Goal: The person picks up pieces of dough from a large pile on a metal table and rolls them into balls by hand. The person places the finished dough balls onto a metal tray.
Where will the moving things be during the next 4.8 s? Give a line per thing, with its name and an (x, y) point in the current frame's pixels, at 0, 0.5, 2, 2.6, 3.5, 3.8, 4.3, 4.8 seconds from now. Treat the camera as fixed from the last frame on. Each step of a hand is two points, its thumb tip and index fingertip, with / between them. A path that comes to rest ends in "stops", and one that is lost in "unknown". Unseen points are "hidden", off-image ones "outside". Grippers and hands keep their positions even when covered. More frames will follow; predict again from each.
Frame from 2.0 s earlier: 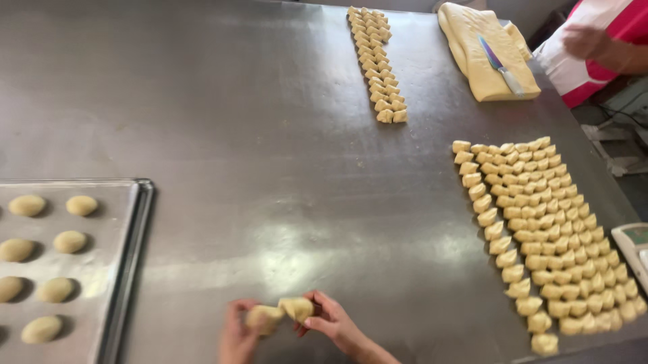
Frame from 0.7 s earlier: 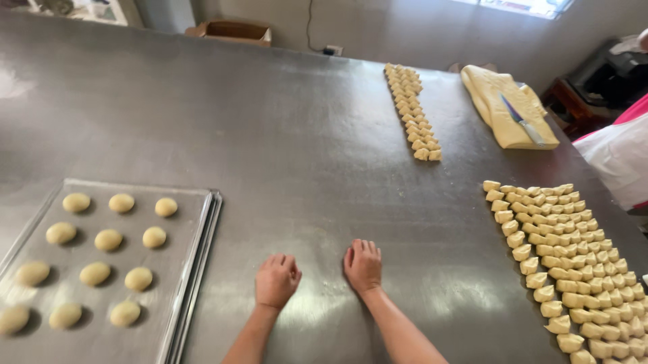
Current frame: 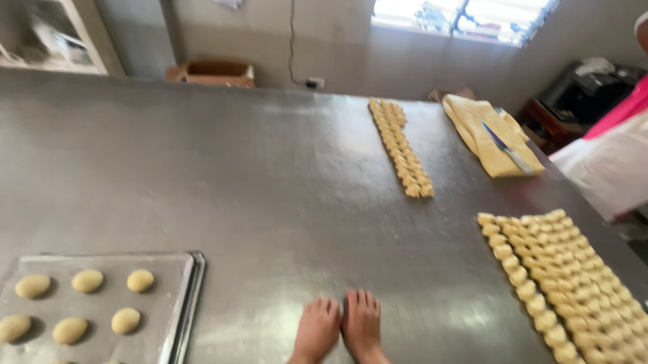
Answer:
left hand: (337, 318)/(334, 310) (289, 356)/(288, 348) outside outside/(269, 358) (295, 351)/(294, 348) (271, 298)/(269, 295) (289, 323)/(289, 319) (283, 344)/(283, 338)
right hand: (347, 306)/(348, 297) (332, 332)/(335, 327) (339, 345)/(338, 339) (354, 352)/(358, 342) (342, 345)/(342, 342) (360, 296)/(361, 293) (342, 320)/(341, 315) (336, 341)/(335, 331)

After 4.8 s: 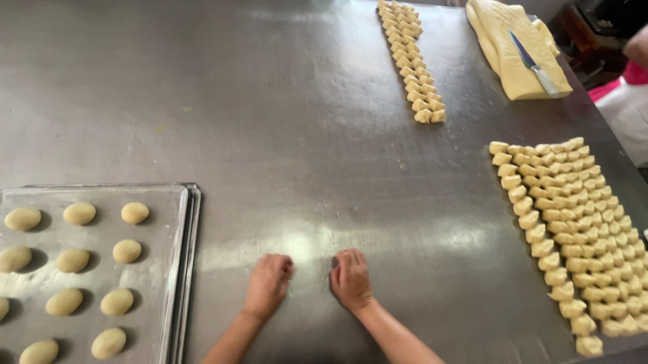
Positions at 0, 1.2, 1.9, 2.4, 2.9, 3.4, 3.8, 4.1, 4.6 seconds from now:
small dough piece: hidden (255, 245) (292, 236) (278, 236) (264, 236) (249, 236) hidden hidden hidden
left hand: (288, 269)/(288, 265) (262, 237)/(258, 235) (298, 236)/(294, 233) (313, 261)/(312, 249) (268, 277)/(266, 271) (259, 228)/(250, 225) (309, 274)/(310, 266) (292, 231)/(289, 229) (301, 274)/(300, 256)
right hand: (339, 267)/(338, 258) (372, 232)/(376, 229) (374, 229)/(380, 229) (342, 253)/(343, 248) (362, 259)/(365, 257) (368, 215)/(372, 212) (335, 255)/(336, 252) (351, 226)/(353, 222) (344, 255)/(342, 252)

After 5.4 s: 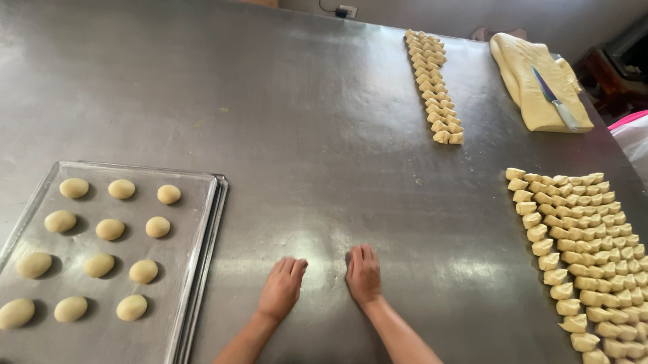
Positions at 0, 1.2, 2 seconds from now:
left hand: (301, 270)/(303, 263) (277, 261)/(273, 255) (294, 270)/(285, 254)
right hand: (354, 257)/(353, 251) (361, 259)/(365, 255) (362, 268)/(370, 262)

